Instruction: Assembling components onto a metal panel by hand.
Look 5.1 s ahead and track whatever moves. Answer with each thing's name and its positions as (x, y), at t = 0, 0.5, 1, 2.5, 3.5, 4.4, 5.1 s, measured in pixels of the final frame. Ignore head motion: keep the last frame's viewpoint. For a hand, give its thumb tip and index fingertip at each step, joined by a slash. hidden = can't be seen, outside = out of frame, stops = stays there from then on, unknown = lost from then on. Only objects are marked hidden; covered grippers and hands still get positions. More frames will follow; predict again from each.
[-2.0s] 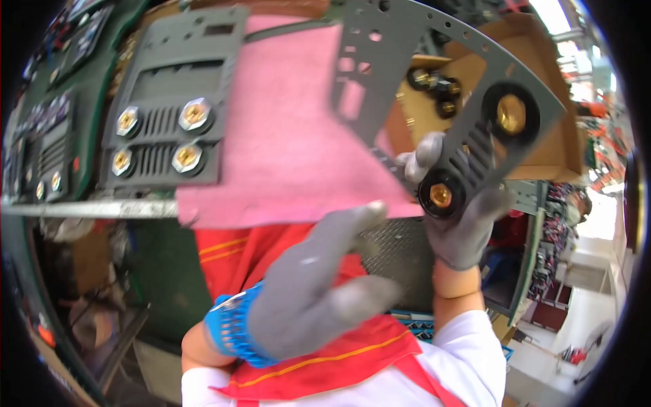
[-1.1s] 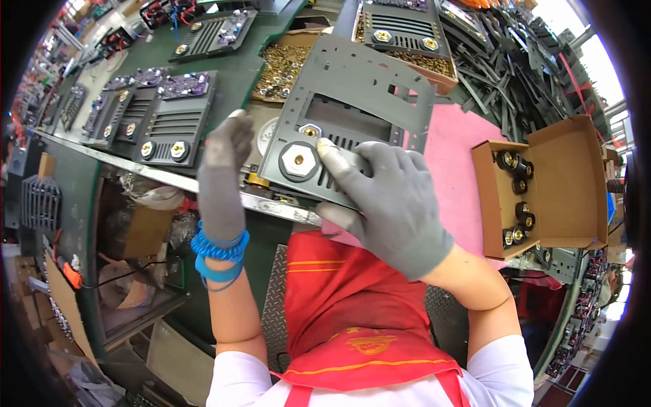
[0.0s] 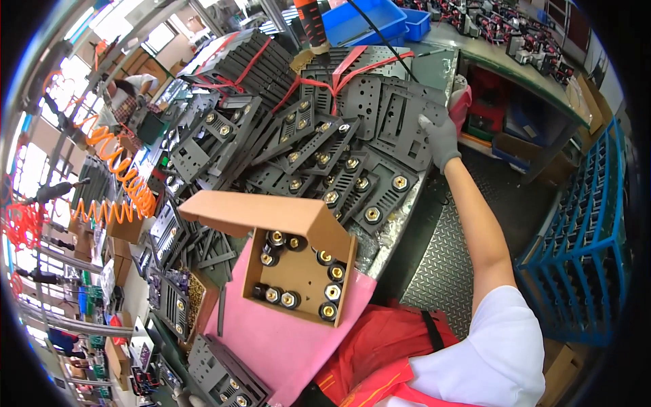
grey metal panel with two fitted sockets: (219, 372) (219, 372) (219, 372) (219, 372) (228, 376) (229, 382) (229, 382)
bunch of bare grey metal panels: (407, 124) (475, 110) (385, 341) (275, 354) hidden (256, 372) (256, 372)
grey perforated metal panel: (361, 102) (361, 102) (361, 102) outside (282, 356) (292, 358) (268, 377)
left hand: (190, 397)/(181, 390) (337, 353)/(344, 333) (344, 374)/(348, 357) (300, 371)/(321, 356) (332, 372)/(350, 355) (320, 387)/(332, 365) (325, 401)/(297, 396)
right hand: (419, 116)/(422, 106) (497, 112)/(481, 100) (387, 98)/(390, 90) (313, 362)/(293, 355) (255, 406)/(229, 400) (303, 284)/(280, 283) (287, 377)/(282, 351)

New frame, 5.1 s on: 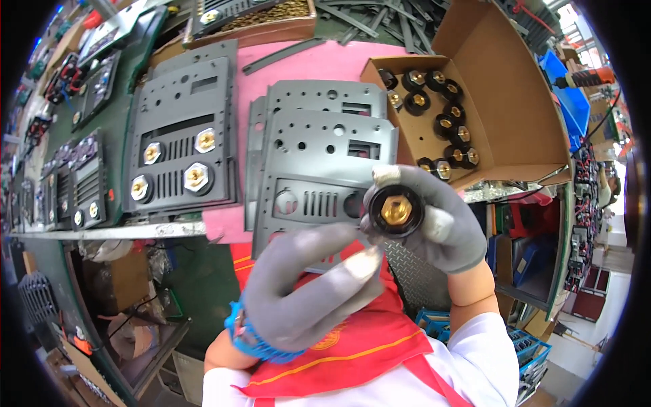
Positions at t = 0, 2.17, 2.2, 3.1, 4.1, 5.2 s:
grey perforated metal panel: (320, 183) (323, 200) (323, 200) (314, 180) (329, 186) (321, 184)
black and brass socket: (396, 211) (357, 258) (357, 258) (347, 238) (376, 247) (360, 252)
silver hex nut with black collar: hidden (344, 185) (344, 185) (342, 238) (357, 244) (353, 246)
left hand: (365, 291)/(370, 257) (303, 239)/(351, 227) (303, 239)/(349, 227) (315, 228)/(342, 211) (348, 263)/(354, 233) (332, 237)/(352, 228)
right hand: (439, 217)/(376, 168) (350, 209)/(352, 190) (350, 210)/(352, 190) (363, 262)/(350, 236) (377, 269)/(377, 241) (372, 261)/(365, 239)

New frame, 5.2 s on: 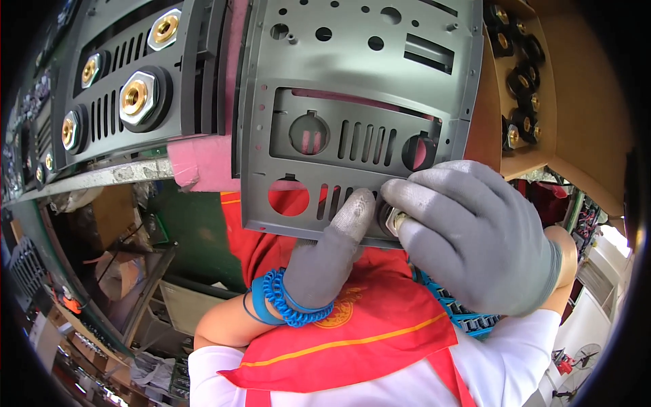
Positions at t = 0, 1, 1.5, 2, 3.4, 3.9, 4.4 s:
grey perforated metal panel: (356, 112) (355, 117) (356, 113) (363, 105) (358, 99) (350, 99) (350, 99)
silver hex nut with black collar: (394, 219) (432, 177) (401, 228) (418, 219) (398, 210) (387, 214) (387, 214)
black and brass socket: hidden hidden hidden hidden (496, 42) (402, 189) hidden
left hand: (360, 194)/(388, 182) (358, 202)/(369, 187) (379, 224)/(376, 181) (356, 191)/(388, 186) (343, 214)/(370, 209) (377, 313)/(367, 253) (120, 342)/(115, 350)
right hand: (414, 244)/(417, 216) (451, 210)/(457, 177) (428, 259)/(427, 228) (417, 243)/(416, 221) (490, 50)/(507, 28) (402, 211)/(408, 191) (106, 312)/(92, 295)

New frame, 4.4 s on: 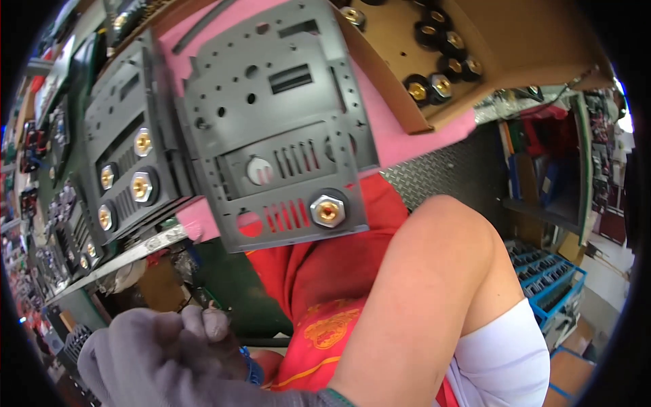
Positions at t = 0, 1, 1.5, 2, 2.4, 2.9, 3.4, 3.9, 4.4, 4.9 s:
grey perforated metal panel: (280, 137) (280, 137) (280, 137) (280, 137) (280, 137) (280, 137) (280, 137) (280, 137) (284, 150) (271, 144)
black and brass socket: hidden hidden (232, 290) (273, 277) (259, 291) (274, 298) (266, 285) (287, 282) (303, 233) (285, 224)
silver hex nut with black collar: hidden hidden (250, 292) (260, 296) (265, 298) (281, 306) (271, 289) (285, 293) (300, 203) (291, 194)
left hand: (144, 324)/(137, 322) (272, 282)/(240, 291) (264, 331)/(246, 280) (270, 290)/(292, 272) (247, 310)/(262, 280) (258, 305)/(279, 285) (242, 294)/(279, 270) (261, 288)/(292, 269) (265, 248)/(301, 214) (228, 244)/(288, 201)
right hand: (146, 328)/(134, 314) (201, 331)/(171, 308) (270, 312)/(212, 287) (308, 381)/(278, 398) (292, 313)/(264, 305) (295, 310)/(277, 306) (299, 299)/(265, 288) (304, 302)/(283, 294) (322, 225)/(311, 205) (313, 219)/(297, 193)

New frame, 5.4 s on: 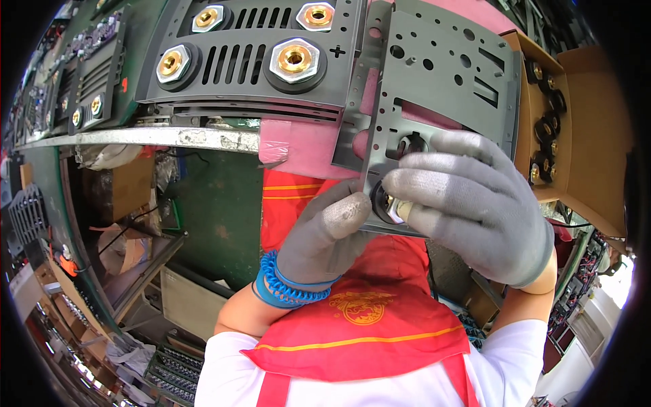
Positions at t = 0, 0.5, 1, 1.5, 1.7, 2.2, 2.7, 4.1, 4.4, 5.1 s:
grey perforated metal panel: (442, 122) (443, 119) (447, 119) (452, 117) (458, 114) outside outside outside stops
black and brass socket: (393, 207) (398, 198) (402, 202) (418, 200) (419, 203) outside (190, 9) (184, 10) stops
silver hex nut with black collar: (391, 205) (396, 197) (402, 202) (417, 199) (409, 159) outside (190, 9) (184, 10) stops
black and brass socket: hidden hidden hidden hidden hidden hidden hidden (492, 228) (450, 237) (373, 253)
silver hex nut with black collar: hidden hidden hidden hidden hidden hidden hidden hidden (464, 240) (383, 265)
left hand: (355, 194)/(406, 175) (355, 193)/(412, 178) (369, 188)/(417, 180) (375, 197)/(414, 184) (400, 210)/(423, 196) (75, 138)/(210, 95) (166, 79)/(150, 53) (448, 240)/(478, 216) (429, 266)/(440, 231) (340, 274)/(379, 231)
right hand: (419, 242)/(413, 212) (417, 230)/(414, 198) (406, 237)/(425, 190) (435, 251)/(445, 205) (427, 254)/(428, 219) (320, 74)/outside (231, 28)/outside (472, 264)/(480, 171) (456, 255)/(458, 186) (453, 202)/(456, 182)

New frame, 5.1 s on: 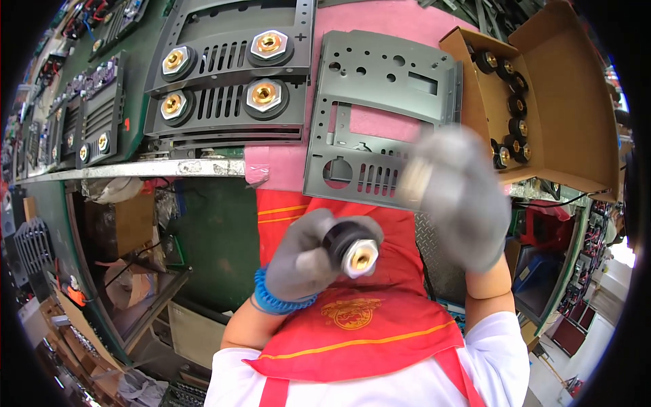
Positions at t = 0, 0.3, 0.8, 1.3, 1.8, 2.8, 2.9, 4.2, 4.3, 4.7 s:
grey perforated metal panel: (381, 117) (381, 117) (381, 117) (386, 127) (388, 139) (385, 133) (383, 134) (390, 131) stops
black and brass socket: (349, 247) (357, 238) (354, 234) (348, 206) (366, 210) (364, 206) (363, 205) stops
silver hex nut with black collar: (359, 256) (368, 244) (363, 235) (388, 172) (393, 182) (360, 205) (359, 203) (364, 199) (361, 201) (360, 196)
left hand: (321, 267)/(353, 229) (330, 252)/(349, 232) (330, 231)/(361, 227) (312, 218)/(349, 201) (309, 202)/(371, 196) (328, 213)/(372, 194) (327, 212)/(371, 194) (328, 209)/(372, 190) (325, 208)/(370, 188) (321, 207)/(366, 190)
right hand: (415, 193)/(410, 174) (376, 264)/(383, 242) (362, 260)/(365, 239) (396, 190)/(404, 171) (399, 211)/(407, 186) (396, 227)/(381, 203) (397, 229)/(382, 205) (379, 226)/(385, 185) (385, 240)/(405, 193) (383, 226)/(385, 207)

